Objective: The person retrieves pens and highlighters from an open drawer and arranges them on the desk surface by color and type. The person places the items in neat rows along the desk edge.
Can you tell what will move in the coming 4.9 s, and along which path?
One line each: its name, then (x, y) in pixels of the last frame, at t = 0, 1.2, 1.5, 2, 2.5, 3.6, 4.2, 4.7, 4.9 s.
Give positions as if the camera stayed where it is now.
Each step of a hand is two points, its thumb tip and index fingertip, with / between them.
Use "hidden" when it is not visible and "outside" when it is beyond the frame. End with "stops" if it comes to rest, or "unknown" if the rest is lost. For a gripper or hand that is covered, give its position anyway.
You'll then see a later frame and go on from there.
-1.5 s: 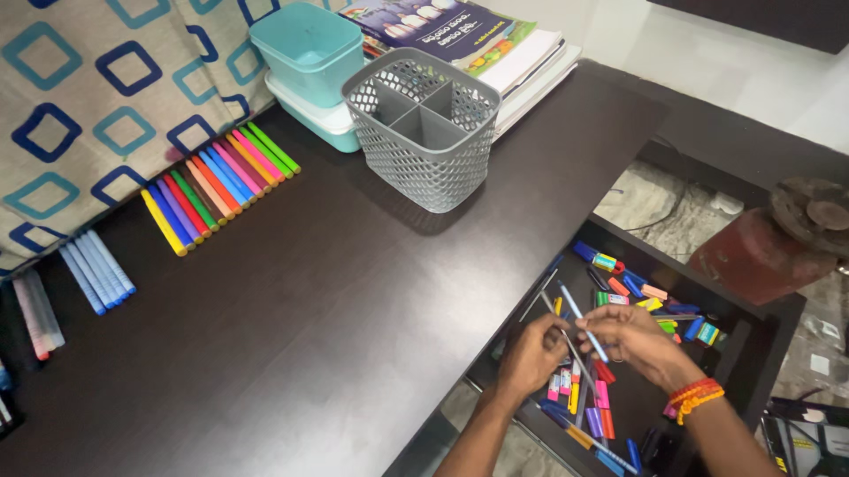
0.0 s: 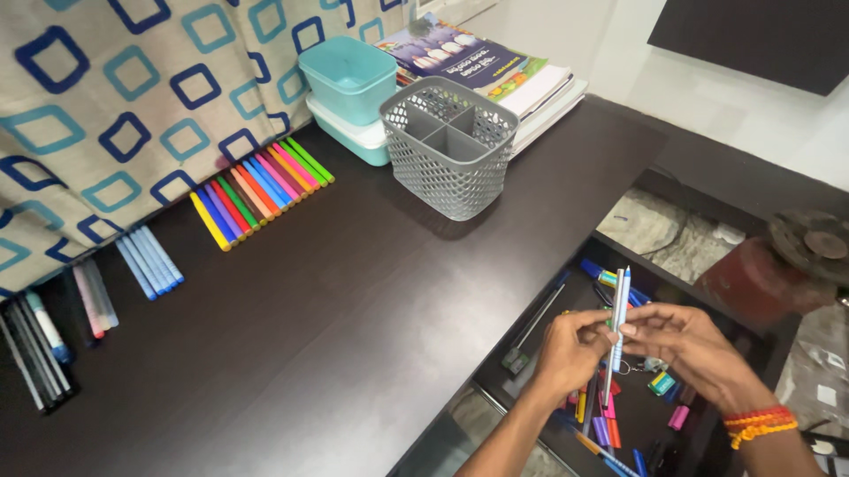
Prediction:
light blue pen: (622, 318) (535, 261) (455, 253) (340, 260) (239, 274) (157, 275) (173, 262) (154, 265) (147, 267)
black and silver striped pencil: (613, 338) (521, 303) (439, 296) (324, 304) (227, 315) outside outside outside outside
left hand: (611, 339)/(611, 316) (527, 303)/(526, 265) (437, 295)/(438, 257) (316, 301)/(319, 265) (209, 313)/(208, 304) outside outside outside outside
right hand: (635, 327)/(623, 319) (550, 282)/(537, 269) (465, 269)/(457, 249) (338, 278)/(334, 262) (224, 287)/(230, 270) (137, 288)/(138, 271) (155, 271)/(157, 257) (148, 261)/(150, 248) (154, 278)/(140, 261)

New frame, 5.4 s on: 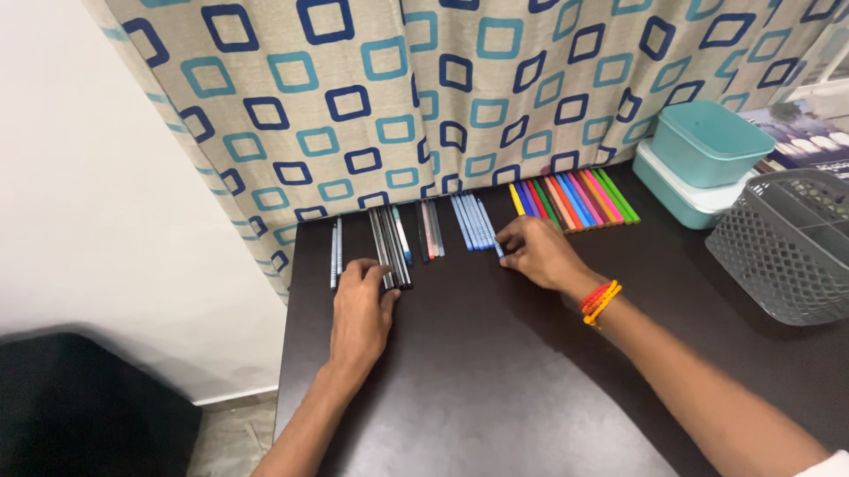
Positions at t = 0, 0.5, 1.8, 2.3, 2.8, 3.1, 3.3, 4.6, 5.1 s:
left hand: (396, 291)/(387, 267) (394, 292)/(388, 271) (396, 294)/(386, 272) (394, 294)/(383, 270) (407, 300)/(380, 264) (446, 303)/(421, 267) (482, 308)/(460, 273) (840, 386)/(820, 343) outside
right hand: (504, 261)/(499, 239) (500, 255)/(497, 241) (482, 256)/(491, 231) (485, 262)/(496, 233) (516, 278)/(521, 241) (539, 293)/(542, 250) (553, 301)/(557, 259) (831, 380)/(824, 337) outside

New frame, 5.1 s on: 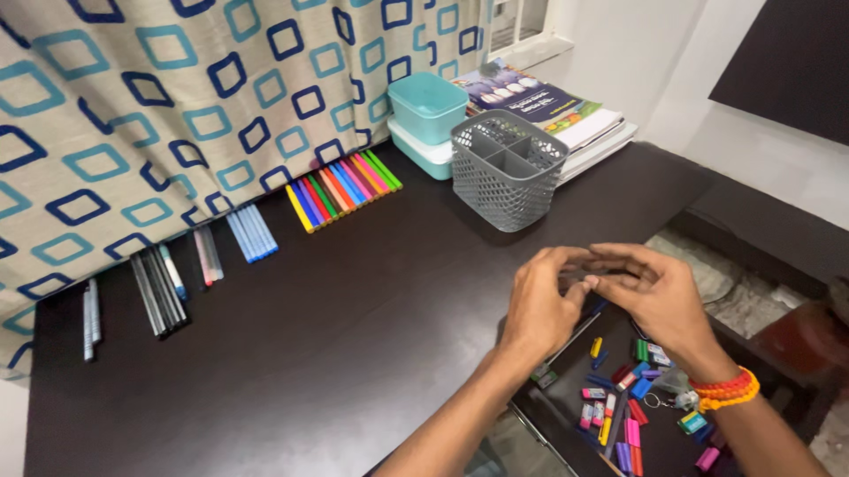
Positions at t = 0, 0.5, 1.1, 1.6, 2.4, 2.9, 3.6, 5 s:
pair of purple pens: (617, 423) (617, 423) (617, 423) (617, 423) (617, 423) (626, 420) (627, 368) (647, 344)
left hand: (590, 279)/(585, 253) (650, 313)/(658, 287) (639, 350)/(647, 335) (601, 372)/(601, 361) (586, 398)/(589, 374) (587, 392)/(591, 375) (626, 367)/(623, 361) (647, 353)/(647, 345)
right hand: (597, 281)/(593, 250) (666, 315)/(663, 287) (722, 346)/(710, 336) (737, 379)/(726, 370) (621, 411)/(640, 425) (627, 405)/(629, 409) (633, 358)/(627, 358) (652, 313)/(648, 309)

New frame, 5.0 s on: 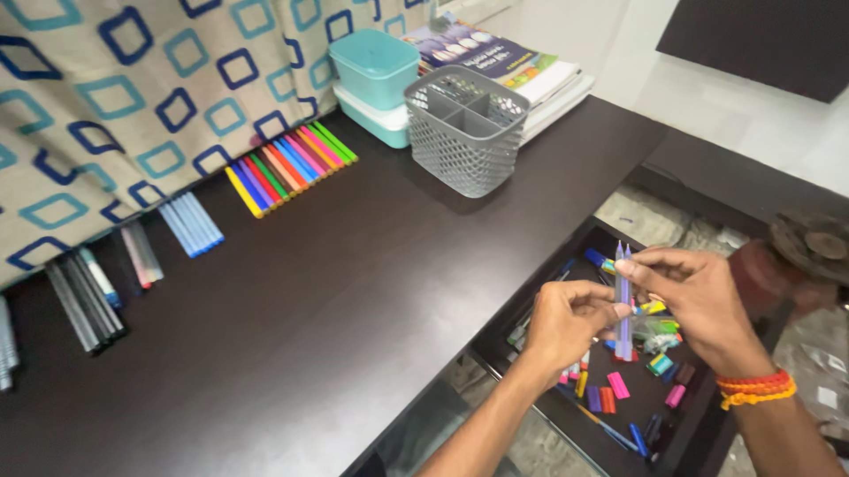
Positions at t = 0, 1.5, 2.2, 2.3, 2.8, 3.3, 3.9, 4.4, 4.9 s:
pair of purple pens: (624, 301) (260, 284) (79, 319) (65, 321) (43, 335) (17, 337) (16, 329) (3, 316) (2, 314)
left hand: (624, 310)/(624, 302) (249, 290)/(260, 284) (72, 317)/(86, 320) (63, 319)/(75, 326) (41, 335)/(56, 338) outside/(17, 344) outside outside outside
right hand: (627, 270)/(622, 266) (212, 254)/(230, 260) (105, 383)/(83, 364) (103, 374)/(63, 368) (61, 406)/(30, 394) (58, 399)/(63, 390) (36, 384)/(36, 378) (36, 360)/(1, 364) outside

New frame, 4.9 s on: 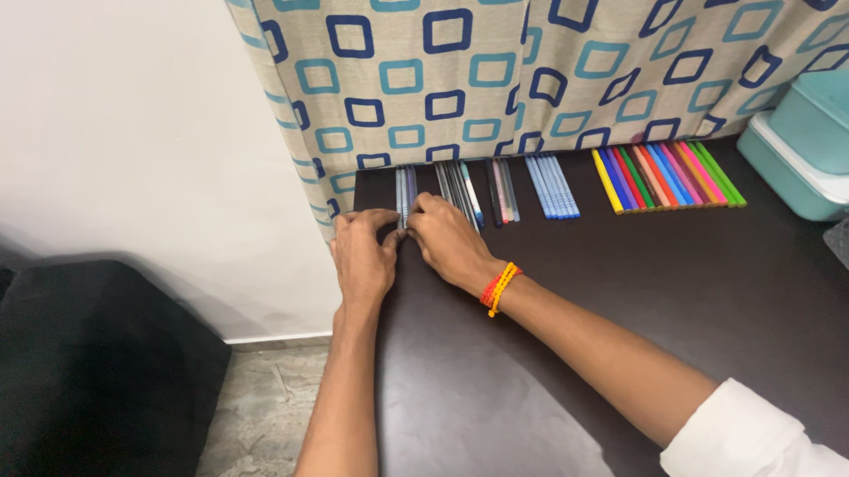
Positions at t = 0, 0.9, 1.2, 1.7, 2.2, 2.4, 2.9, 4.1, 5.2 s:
left hand: (399, 233)/(396, 216) (400, 231)/(397, 215) (404, 233)/(391, 211) (417, 221)/(405, 196) (486, 227)/(474, 205) (518, 236)/(507, 217) (597, 266)/(586, 239) outside outside
right hand: (415, 233)/(412, 231) (412, 230)/(410, 219) (413, 237)/(410, 220) (437, 244)/(436, 216) (514, 255)/(517, 222) (545, 262)/(550, 228) (614, 279)/(620, 245) outside outside

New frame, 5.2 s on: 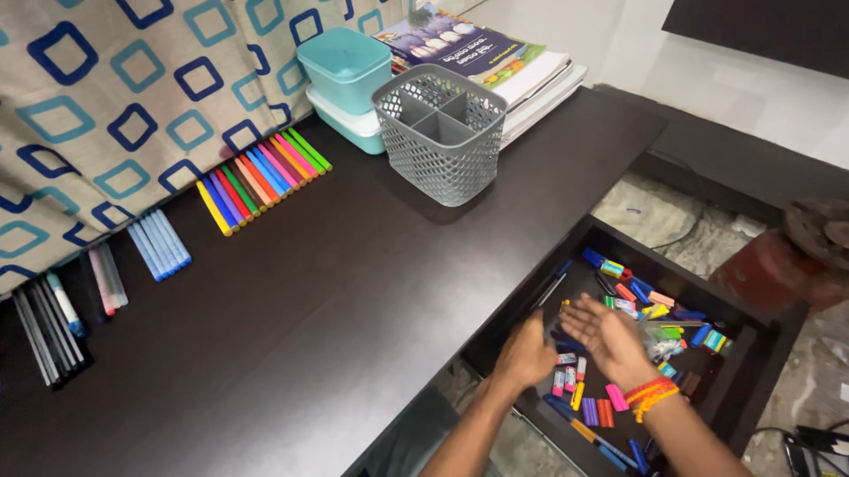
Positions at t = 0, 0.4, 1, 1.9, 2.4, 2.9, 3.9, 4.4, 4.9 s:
pair of black and white striped pencils: (543, 301) (543, 301) (543, 301) (543, 301) (531, 300) (544, 291) (556, 334) (557, 335) (579, 339)
left hand: (548, 341)/(538, 310) (530, 364)/(536, 332) (533, 345)/(537, 323) (531, 361)/(521, 310) (530, 351)/(520, 307) (539, 355)/(540, 328) (551, 325)/(564, 337) (557, 332)/(569, 339) (580, 343)/(586, 340)
right hand: (588, 300)/(575, 298) (558, 306)/(545, 303) (543, 308)/(528, 306) (533, 306)/(535, 317) (536, 307)/(532, 313) (550, 298)/(542, 299) (575, 350)/(558, 328) (570, 366)/(558, 327) (594, 325)/(590, 316)

